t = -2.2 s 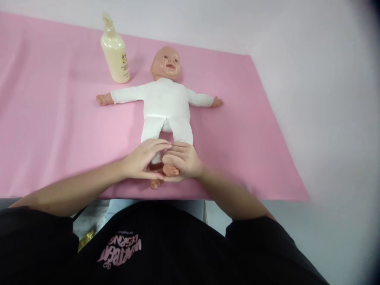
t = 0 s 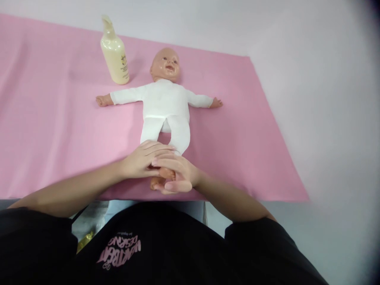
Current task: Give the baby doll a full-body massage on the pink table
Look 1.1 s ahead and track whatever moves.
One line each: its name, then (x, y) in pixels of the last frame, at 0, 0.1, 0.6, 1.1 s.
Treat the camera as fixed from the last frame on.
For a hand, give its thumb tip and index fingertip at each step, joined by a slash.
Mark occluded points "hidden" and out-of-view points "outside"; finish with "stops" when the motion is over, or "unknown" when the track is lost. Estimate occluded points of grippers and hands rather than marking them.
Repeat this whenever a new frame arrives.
left hand: (167, 175)/(174, 157) (166, 175)/(173, 155) (166, 170)/(168, 138) (162, 168)/(167, 141)
right hand: (153, 185)/(149, 171) (153, 185)/(153, 171) (157, 176)/(159, 167) (166, 173)/(168, 174)

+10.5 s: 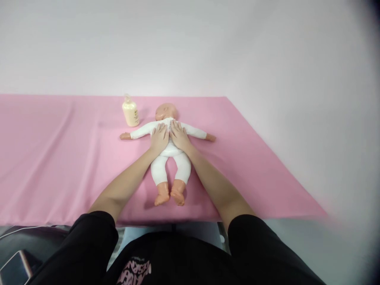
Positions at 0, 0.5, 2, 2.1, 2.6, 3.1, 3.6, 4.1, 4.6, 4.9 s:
left hand: (166, 131)/(167, 125) (169, 132)/(169, 126) (162, 131)/(161, 122) (164, 132)/(164, 122) (173, 141)/(178, 138) (167, 132)/(173, 137) (160, 127)/(163, 122) (166, 133)/(165, 123) (170, 136)/(173, 127) (177, 144)/(180, 146)
right hand: (170, 132)/(170, 122) (173, 134)/(181, 127) (157, 145)/(162, 139) (165, 133)/(164, 132) (171, 129)/(166, 123) (173, 133)/(182, 126) (161, 145)/(157, 133) (171, 131)/(173, 121) (171, 131)/(171, 123) (177, 127)/(178, 118)

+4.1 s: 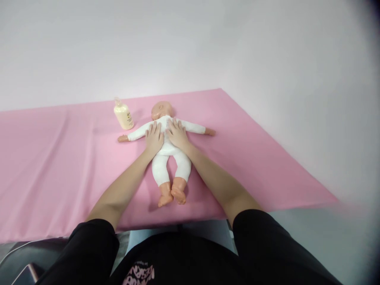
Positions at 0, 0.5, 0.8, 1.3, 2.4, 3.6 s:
left hand: (161, 133)/(160, 124) (165, 136)/(167, 126) (173, 143)/(177, 145) (159, 130)/(163, 131) (147, 130)/(145, 132) (171, 143)/(175, 145)
right hand: (166, 131)/(167, 120) (166, 131)/(165, 122) (172, 126)/(172, 117) (162, 138)/(154, 133) (181, 125)/(177, 121) (166, 130)/(159, 126)

